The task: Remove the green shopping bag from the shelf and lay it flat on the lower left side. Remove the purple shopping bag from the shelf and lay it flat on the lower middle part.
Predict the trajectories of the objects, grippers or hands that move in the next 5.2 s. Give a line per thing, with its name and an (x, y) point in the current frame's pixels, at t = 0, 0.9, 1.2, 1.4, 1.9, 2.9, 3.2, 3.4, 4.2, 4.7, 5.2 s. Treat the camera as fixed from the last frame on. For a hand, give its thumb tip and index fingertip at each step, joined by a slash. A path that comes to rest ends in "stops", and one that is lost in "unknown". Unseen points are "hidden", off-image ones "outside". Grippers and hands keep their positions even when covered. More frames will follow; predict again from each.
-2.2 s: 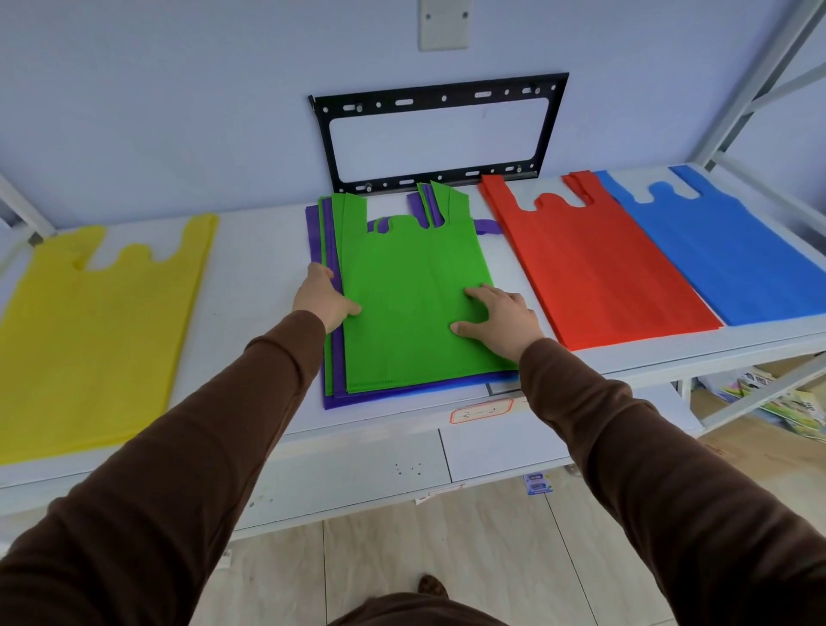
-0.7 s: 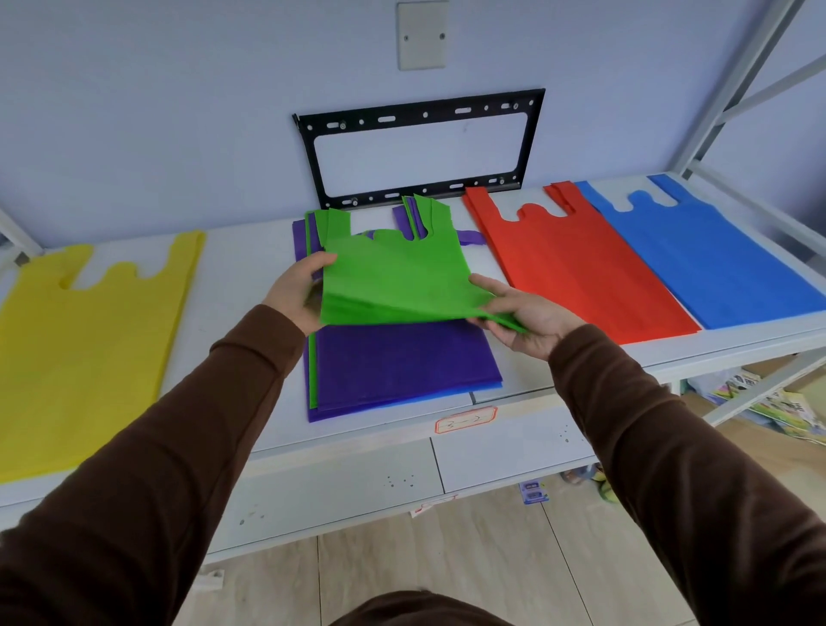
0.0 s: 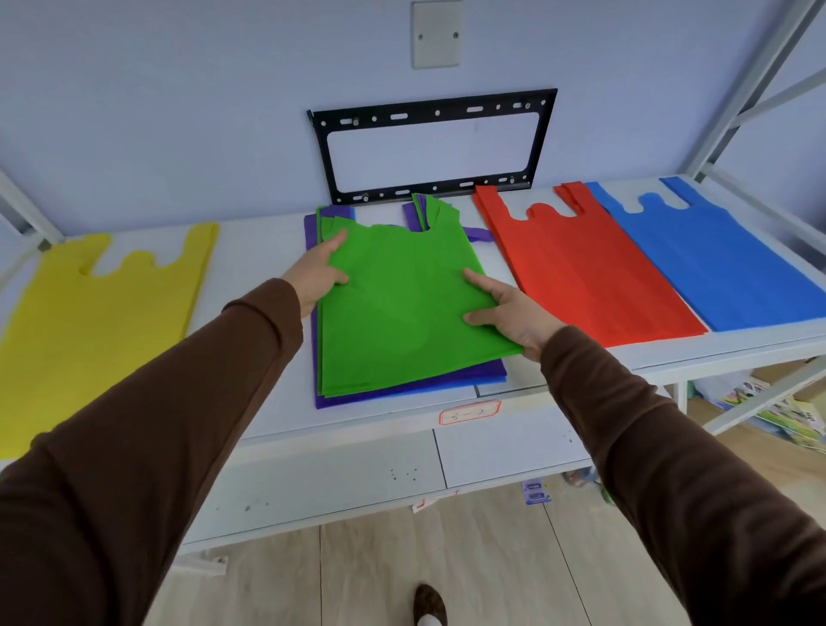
green shopping bag: (403, 297) outside outside outside (222, 438) (237, 457) (250, 468) stops
purple shopping bag: (432, 382) (432, 382) (432, 382) (432, 382) (432, 382) (432, 382) (432, 382) (432, 382) (432, 382) (432, 382) (403, 312)
left hand: (344, 284)/(345, 238) outside outside outside/(125, 558) (169, 429)/(174, 411) (196, 469)/(198, 443) (177, 516)/(187, 491) (156, 559)/(172, 527) (298, 403)/(307, 372) (343, 329)/(316, 327) (355, 332)/(328, 326)
right hand: (467, 322)/(463, 275) outside outside outside/(258, 599) (258, 471)/(271, 426) (281, 488)/(285, 465) (276, 522)/(280, 493) (276, 551)/(278, 516) (442, 410)/(441, 371) (446, 323)/(464, 292) (442, 331)/(470, 291)

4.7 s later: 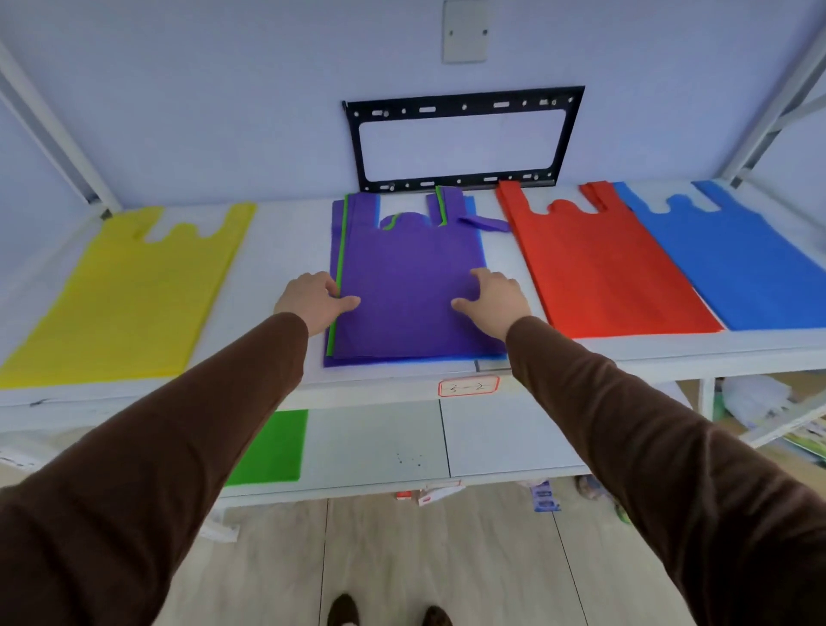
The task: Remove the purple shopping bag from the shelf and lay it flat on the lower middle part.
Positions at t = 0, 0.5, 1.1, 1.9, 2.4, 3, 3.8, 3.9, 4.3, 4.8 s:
purple shopping bag: (413, 287) (413, 287) (419, 259) (417, 289) (353, 362) outside (381, 399) (375, 390) (374, 419) (377, 416)
left hand: (357, 300)/(333, 298) (368, 303)/(343, 297) (363, 271)/(367, 274) (366, 264)/(360, 223) (277, 339)/(263, 266) outside/(236, 583) (336, 378)/(336, 367) (335, 386)/(338, 362) (339, 407)/(335, 383) (343, 409)/(341, 389)
right hand: (454, 299)/(474, 274) (449, 308)/(481, 274) (489, 263)/(478, 285) (469, 296)/(472, 257) (421, 395)/(426, 322) outside (421, 408)/(425, 374) (415, 412)/(419, 378) (412, 436)/(408, 418) (416, 437)/(415, 422)

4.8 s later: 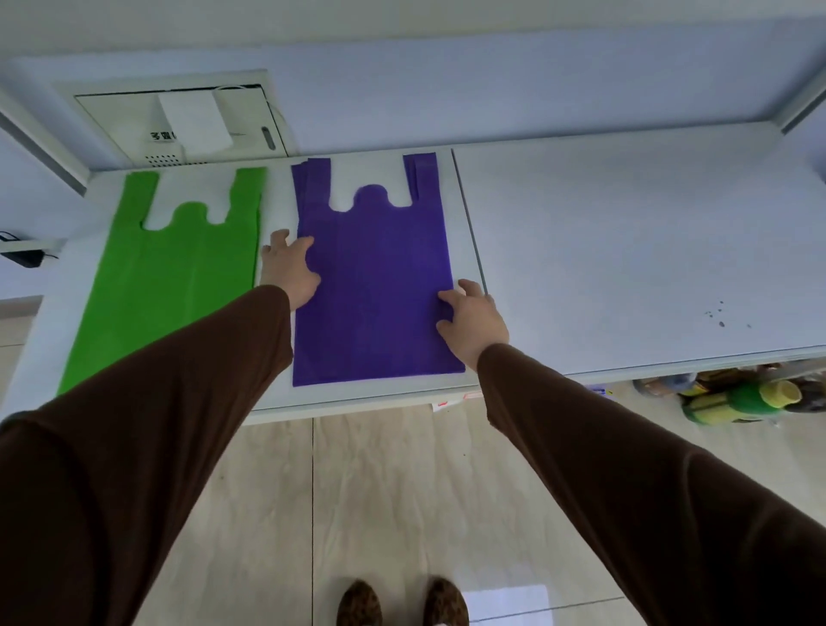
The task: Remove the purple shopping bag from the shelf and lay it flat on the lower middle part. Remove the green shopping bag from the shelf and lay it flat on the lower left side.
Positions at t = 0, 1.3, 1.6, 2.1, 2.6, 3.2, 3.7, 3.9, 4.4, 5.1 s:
purple shopping bag: (374, 287) (355, 304) stops

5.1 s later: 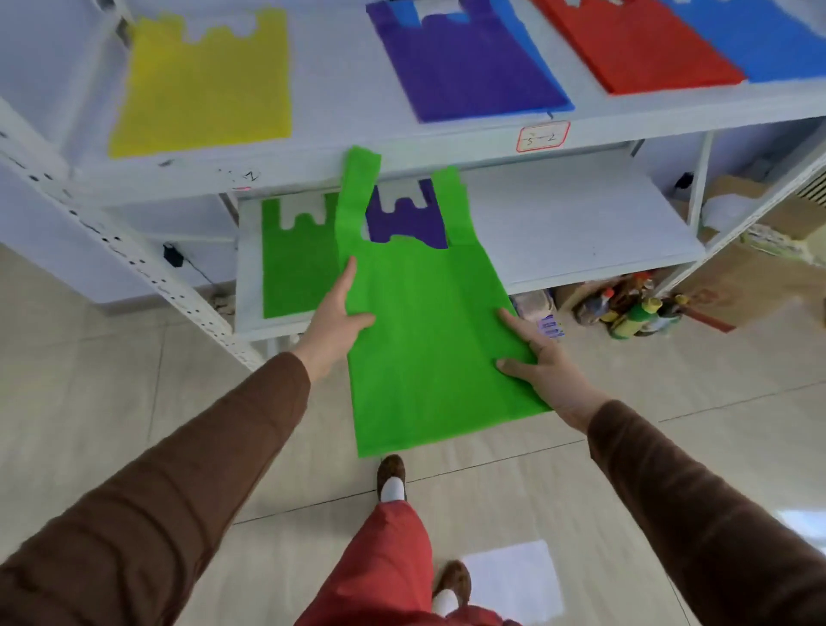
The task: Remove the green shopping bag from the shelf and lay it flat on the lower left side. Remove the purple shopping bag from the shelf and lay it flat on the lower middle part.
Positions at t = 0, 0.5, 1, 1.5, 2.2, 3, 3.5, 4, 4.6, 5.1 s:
green shopping bag: (426, 336) (335, 290) (298, 244) (306, 267) (322, 275) stops
purple shopping bag: (467, 67) (467, 67) (467, 67) (467, 67) (467, 67) (467, 67) (467, 67) (461, 77) (462, 75) (463, 15)
left hand: (372, 323)/(354, 258) (288, 274)/(281, 231) (257, 238)/(256, 206) (267, 260)/(274, 234) (285, 275)/(286, 251) (333, 158)/(344, 121) (429, 62)/(428, 37) (417, 73)/(392, 46) (418, 75)/(404, 68) (407, 28)/(391, 60)
right hand: (498, 369)/(497, 316) (380, 293)/(383, 256) (334, 264)/(338, 235) (347, 284)/(345, 260) (364, 283)/(366, 269) (458, 153)/(457, 122) (542, 55)/(544, 35) (510, 70)/(527, 51) (505, 54)/(514, 43) (523, 25)/(518, 2)

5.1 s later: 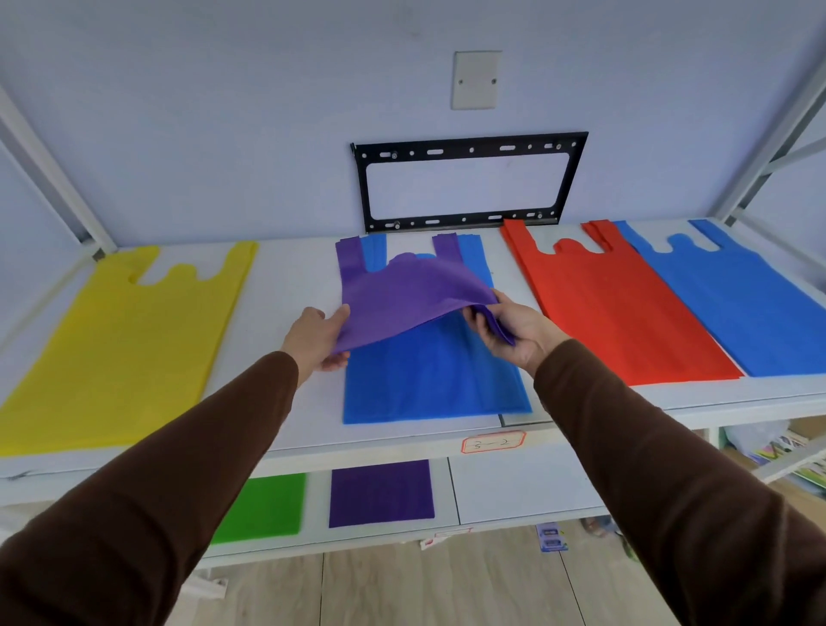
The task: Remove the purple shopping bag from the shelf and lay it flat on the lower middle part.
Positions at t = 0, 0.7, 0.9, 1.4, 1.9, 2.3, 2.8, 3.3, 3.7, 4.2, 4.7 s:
purple shopping bag: (410, 294) (406, 351) (399, 366) outside outside (373, 541) (377, 455) (378, 458) (378, 458) (386, 478) (386, 478)
left hand: (349, 305)/(337, 323) (360, 322)/(349, 278) (350, 331)/(333, 274) outside/(305, 562) outside (327, 527)/(328, 467) (342, 448)/(346, 414) (339, 454)/(343, 431) (339, 455)/(341, 431) (346, 474)/(337, 445) (369, 564)/(374, 510)
right hand: (472, 318)/(469, 290) (466, 360)/(460, 315) (470, 376)/(467, 319) outside outside (437, 562)/(432, 513) (422, 473)/(416, 450) (424, 479)/(421, 457) (423, 475)/(422, 454) (431, 491)/(427, 469) (471, 546)/(458, 513)

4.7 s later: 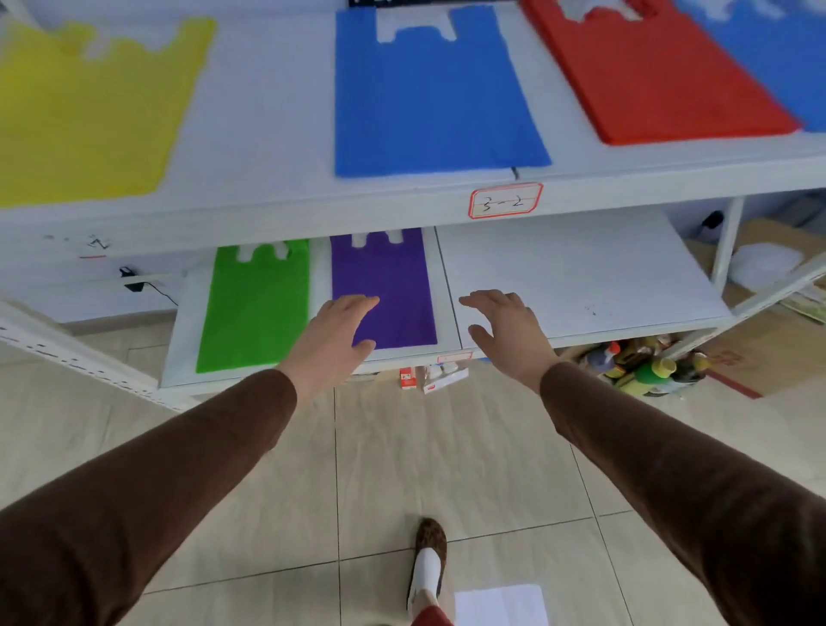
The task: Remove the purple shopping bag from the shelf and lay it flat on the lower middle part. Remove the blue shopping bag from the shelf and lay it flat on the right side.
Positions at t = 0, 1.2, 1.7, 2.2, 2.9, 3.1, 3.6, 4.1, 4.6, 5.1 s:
blue shopping bag: (432, 101) (432, 110) (432, 96) (441, 92) outside outside outside (819, 69) (824, 67) (797, 87)
left hand: (374, 339)/(377, 294) (367, 102)/(332, 75) (383, 63)/(350, 54) (387, 64)/(364, 28) outside outside (767, 53)/(745, 16) (747, 53)/(735, 17) (756, 50)/(742, 18) (771, 25)/(719, 11)
right hand: (477, 324)/(464, 298) (494, 128)/(530, 107) (498, 87)/(527, 78) (518, 98)/(527, 63) outside outside outside outside outside outside

